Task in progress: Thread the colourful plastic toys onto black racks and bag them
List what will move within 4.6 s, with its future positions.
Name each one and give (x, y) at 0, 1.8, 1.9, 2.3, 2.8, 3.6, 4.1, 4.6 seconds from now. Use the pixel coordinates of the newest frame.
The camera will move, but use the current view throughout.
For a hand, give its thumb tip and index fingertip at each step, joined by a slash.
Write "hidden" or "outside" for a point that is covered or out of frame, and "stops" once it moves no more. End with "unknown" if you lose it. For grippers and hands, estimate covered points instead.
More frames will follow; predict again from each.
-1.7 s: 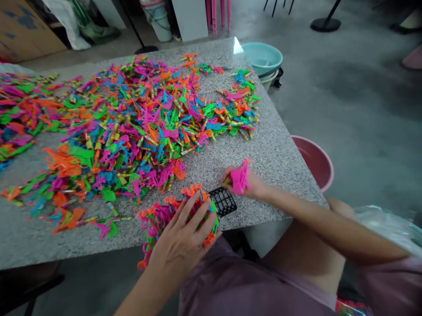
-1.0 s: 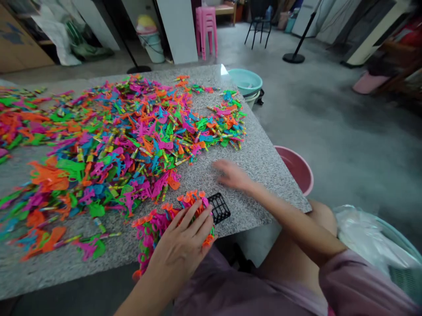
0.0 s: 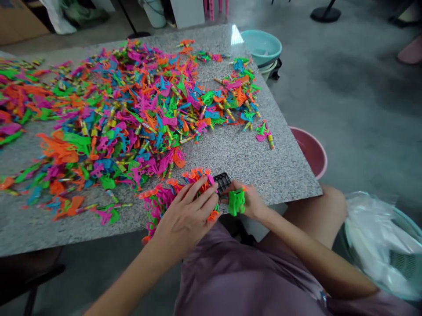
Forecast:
green plastic toys: (236, 202) (214, 193) (214, 192) hidden hidden hidden hidden hidden
pink and green plastic toys: (264, 133) (235, 175) (223, 179) (210, 181) (212, 181) hidden hidden hidden
blue and green plastic toys: (248, 118) (248, 118) (248, 118) (248, 118) (241, 140) (235, 202) (235, 200) (232, 202)
left hand: (216, 212)/(218, 197) (211, 211)/(218, 199) (211, 210)/(217, 199) (210, 212)/(218, 201) (215, 212)/(222, 197) (219, 208)/(221, 188) stops
right hand: (225, 202)/(227, 198) (221, 179)/(221, 178) (213, 182)/(212, 180) (208, 179)/(208, 183) (245, 152)/(243, 153) (227, 202)/(224, 197) (232, 202)/(226, 198) (233, 202)/(228, 199)

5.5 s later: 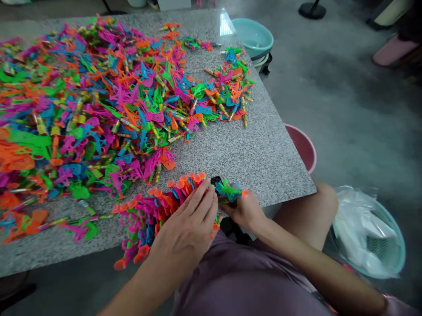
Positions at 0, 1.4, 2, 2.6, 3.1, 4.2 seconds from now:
orange and pink plastic toys: hidden (228, 178) (211, 185) (212, 183) (212, 185) hidden
blue plastic toy gun: hidden (237, 154) (237, 154) (244, 175) (225, 204) hidden

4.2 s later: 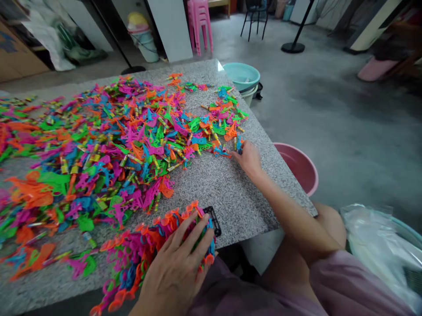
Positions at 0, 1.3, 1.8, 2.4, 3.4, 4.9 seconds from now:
black rack filled with colourful toys: (162, 253) (160, 247) (158, 249) (159, 246) (159, 243) (160, 251)
small blue plastic toy: (239, 147) (206, 214) hidden hidden hidden hidden
blue toy with orange tip: (222, 152) (222, 152) (216, 170) (221, 185) (209, 222) hidden
left hand: (209, 252)/(215, 230) (205, 251)/(213, 232) (206, 252)/(212, 231) (205, 252)/(212, 232) (214, 260)/(217, 222) unknown
right hand: (236, 152)/(240, 147) (204, 216)/(199, 215) (223, 176)/(227, 174) (217, 171)/(218, 176) (217, 236)/(210, 228) (209, 167)/(207, 158)

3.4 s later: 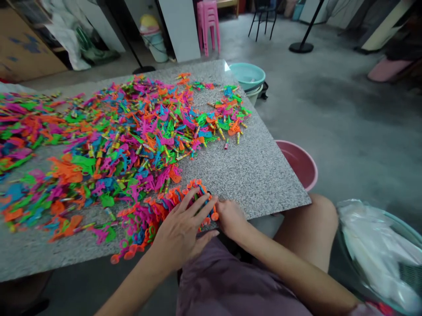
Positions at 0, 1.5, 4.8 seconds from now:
black rack filled with colourful toys: (167, 218) (168, 225) (209, 182)
right hand: (217, 216)/(211, 210) (212, 158)/(210, 150) unknown

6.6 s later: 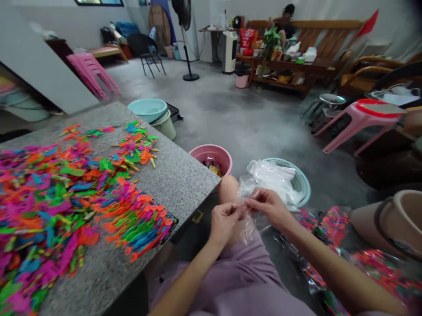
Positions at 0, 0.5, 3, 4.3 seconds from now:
black rack filled with colourful toys: (133, 219) (133, 219) (162, 283) (147, 293)
clear plastic bag: (247, 206) (150, 191) (132, 231) (136, 268)
left hand: (246, 209)/(243, 213) (103, 217)/(97, 220) unknown

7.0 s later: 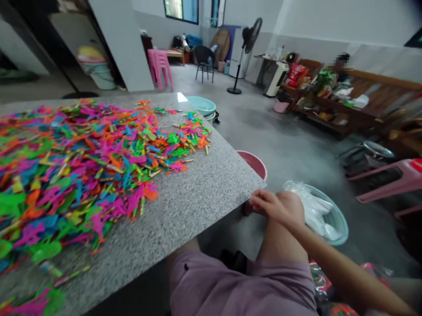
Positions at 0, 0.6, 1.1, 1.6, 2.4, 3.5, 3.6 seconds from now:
black rack with yellow label: hidden (242, 170) (237, 175) (237, 160) (212, 190) (194, 200) (199, 196)
pink and orange toy guns: hidden hidden hidden hidden hidden (190, 179) (199, 187)
right hand: (251, 197)/(253, 202) (243, 164)/(243, 164) (236, 167)/(233, 168) (249, 154)/(247, 157) (226, 195)/(220, 179) (199, 184)/(199, 184) (196, 199)/(197, 197)

